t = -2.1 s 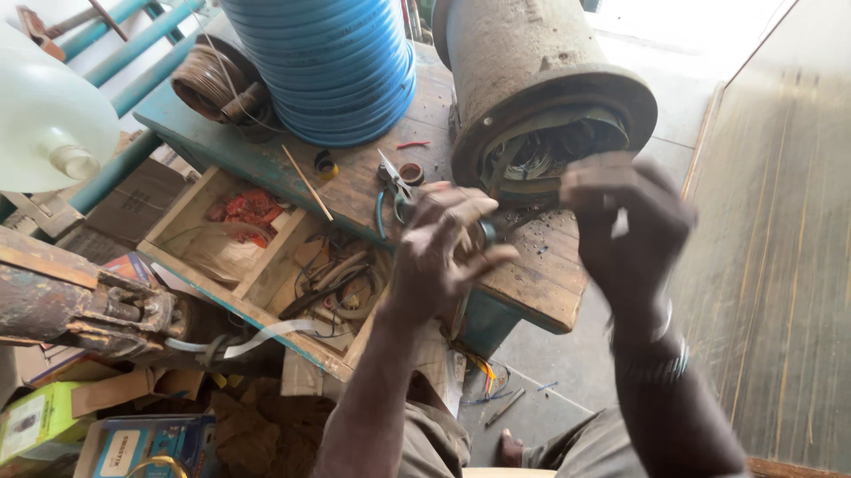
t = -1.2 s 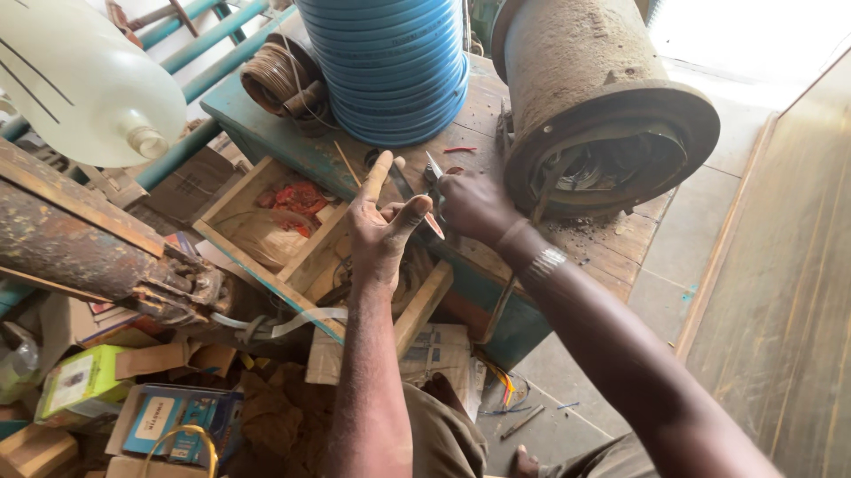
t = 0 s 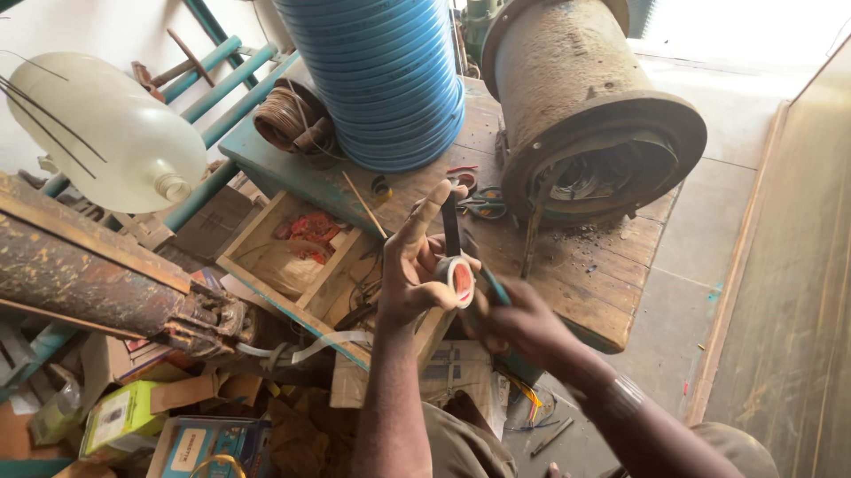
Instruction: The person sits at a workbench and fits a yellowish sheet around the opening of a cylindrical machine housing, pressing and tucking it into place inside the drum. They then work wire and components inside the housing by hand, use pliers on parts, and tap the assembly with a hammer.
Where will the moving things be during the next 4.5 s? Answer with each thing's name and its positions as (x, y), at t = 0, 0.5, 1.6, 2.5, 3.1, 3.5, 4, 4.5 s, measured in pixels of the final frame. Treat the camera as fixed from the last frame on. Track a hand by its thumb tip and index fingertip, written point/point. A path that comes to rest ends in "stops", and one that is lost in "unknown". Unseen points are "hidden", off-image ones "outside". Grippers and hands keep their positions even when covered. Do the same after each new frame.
black tape roll: (456, 281) (539, 310) (558, 324) (569, 340) (565, 337) (573, 346) (570, 343) hidden
teal-handled pliers: (492, 283) (589, 333) (587, 334) (601, 349) (602, 346) (605, 352) (609, 346) (580, 268)
left hand: (449, 308)/(444, 180) (557, 362)/(573, 230) (574, 372)/(595, 248) (594, 393)/(618, 254) (593, 387)/(610, 251) (602, 398)/(624, 260) (595, 384)/(610, 245) (469, 235)/(415, 182)
right hand: (476, 322)/(460, 302) (624, 390)/(566, 313) (592, 363)/(610, 346) (633, 386)/(583, 332) (610, 366)/(597, 350) (613, 377)/(594, 337) (612, 366)/(629, 360) (588, 294)/(591, 280)

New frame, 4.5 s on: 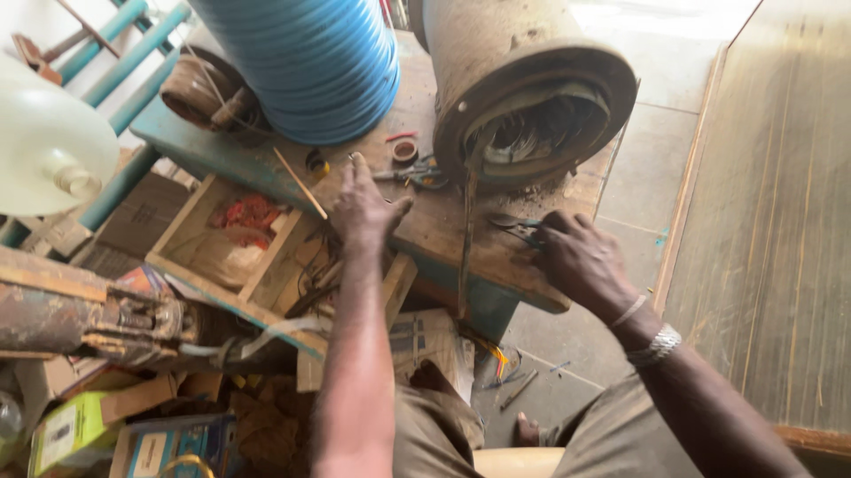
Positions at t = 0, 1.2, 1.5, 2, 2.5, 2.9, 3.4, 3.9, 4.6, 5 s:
left hand: (413, 205)/(352, 152) (520, 224)/(511, 145) (513, 251)/(508, 204) (482, 235)/(482, 179) (480, 234)/(476, 180) (521, 208)/(460, 194) (512, 177)/(460, 173) (513, 178)/(445, 176) (510, 180)/(448, 176) (513, 178)/(436, 179)
right hand: (534, 255)/(537, 241) (564, 220)/(570, 227) (547, 234)/(550, 228) (504, 233)/(510, 225) (552, 220)/(558, 224) (557, 216)/(553, 213) (552, 219)/(560, 215) (571, 145)/(578, 149) (575, 173)/(575, 174) (558, 184)/(554, 184)

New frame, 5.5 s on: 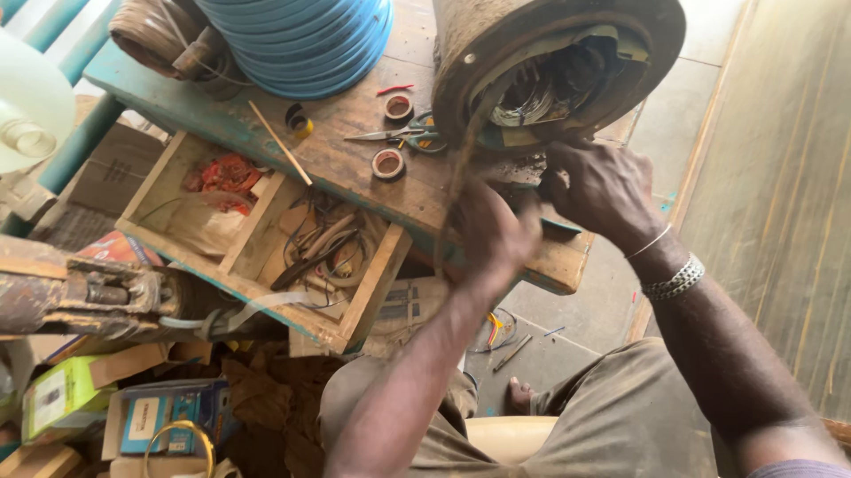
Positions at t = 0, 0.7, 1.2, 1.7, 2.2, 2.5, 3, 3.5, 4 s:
left hand: (531, 193)/(481, 168) (517, 215)/(515, 133) (522, 218)/(521, 150) (523, 213)/(524, 150) (532, 219)/(523, 200) (523, 221)/(517, 161) (522, 213)/(518, 149) (524, 206)/(520, 150) (513, 187)/(516, 174)
right hand: (545, 174)/(547, 162) (589, 122)/(594, 123) (531, 142)/(519, 128) (519, 145)/(506, 128) (528, 171)/(519, 137) (539, 152)/(526, 118) (535, 158)/(510, 137) (526, 177)/(501, 130) (528, 147)/(520, 142)

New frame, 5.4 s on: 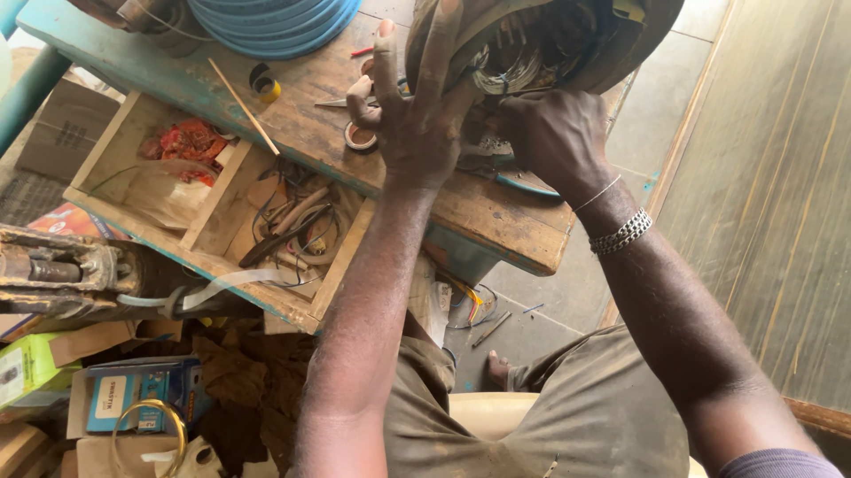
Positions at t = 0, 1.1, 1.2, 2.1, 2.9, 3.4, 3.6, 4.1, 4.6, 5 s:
cylindrical metal motor housing: (545, 24) (545, 24) (545, 24) (545, 24) (545, 24) (545, 24) (545, 24) outside outside outside
left hand: (449, 80)/(476, 84) (466, 72)/(476, 76) (458, 78)/(475, 77) (442, 103)/(449, 114) (450, 108)/(469, 102) (463, 125)/(481, 109) (475, 84)/(435, 37) (487, 41)/outside (504, 23)/outside (467, 23)/outside
right hand: (489, 122)/(512, 126) (494, 87)/(519, 70) (500, 95)/(517, 80) (506, 162)/(490, 91) (554, 165)/(550, 83) (593, 94)/(655, 45) (610, 34)/outside outside outside (593, 32)/outside

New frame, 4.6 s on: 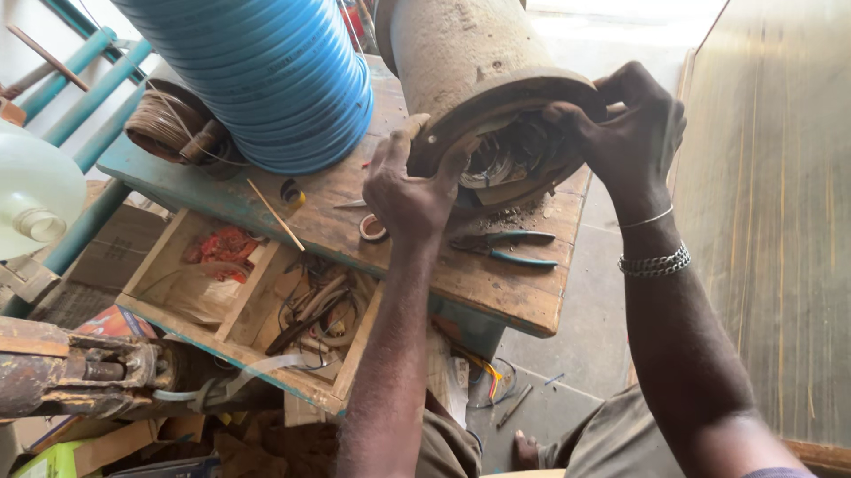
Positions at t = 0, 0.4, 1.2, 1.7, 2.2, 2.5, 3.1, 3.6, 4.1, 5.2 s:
black tape roll: (372, 228) (372, 228) (365, 219) (326, 199) (288, 220) (288, 222) stops
black tape roll: (380, 176) (380, 176) (380, 176) (380, 176) (299, 177) (291, 182) stops
teal-handled pliers: (500, 247) (500, 247) (402, 225) (391, 222) (377, 218) stops
scissors with teal and yellow handles: (354, 204) (354, 204) (354, 204) (380, 195) (359, 183) (349, 187) (340, 197) (330, 209) stops
cylindrical metal motor housing: (485, 93) (490, 97) (479, 88) (479, 88) (479, 88) (479, 88) (479, 88) (486, 80) (502, 108) (479, 158)
left hand: (477, 142)/(423, 117) (450, 144)/(417, 122) (379, 230)/(361, 200) (399, 189)/(396, 170) (366, 184)/(350, 186) (362, 185)/(333, 172) (381, 167)/(365, 134) (427, 137)/(418, 132) (376, 136)/(373, 118) (394, 100)/(378, 93)
right hand: (548, 104)/(595, 94) (549, 138)/(611, 104) (433, 254)/(434, 242) (382, 251)/(363, 233) (440, 265)/(427, 245) (453, 269)/(446, 254) (566, 188)/(600, 157) (579, 94)/(577, 100) (534, 192)/(545, 184) (492, 172)/(500, 126)

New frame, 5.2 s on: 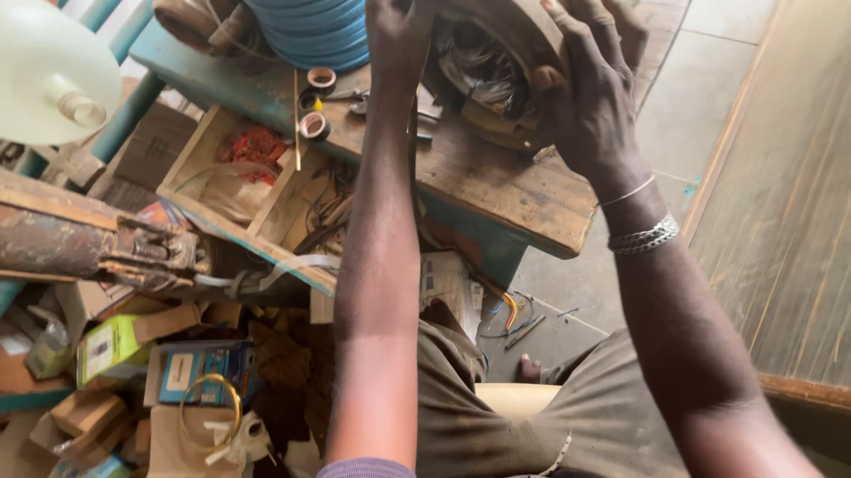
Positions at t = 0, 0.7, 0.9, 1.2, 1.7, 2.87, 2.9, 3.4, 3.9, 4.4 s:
cylindrical metal motor housing: (525, 46) (526, 75) (540, 77) (576, 25) outside outside outside outside outside outside
left hand: outside (424, 85)/(419, 98) (431, 83)/(417, 102) (438, 27)/(419, 64) outside outside outside outside outside outside
right hand: (539, 64)/(555, 9) (629, 115)/(610, 117) (636, 107)/(613, 113) (712, 51)/(659, 97) outside outside outside outside outside outside

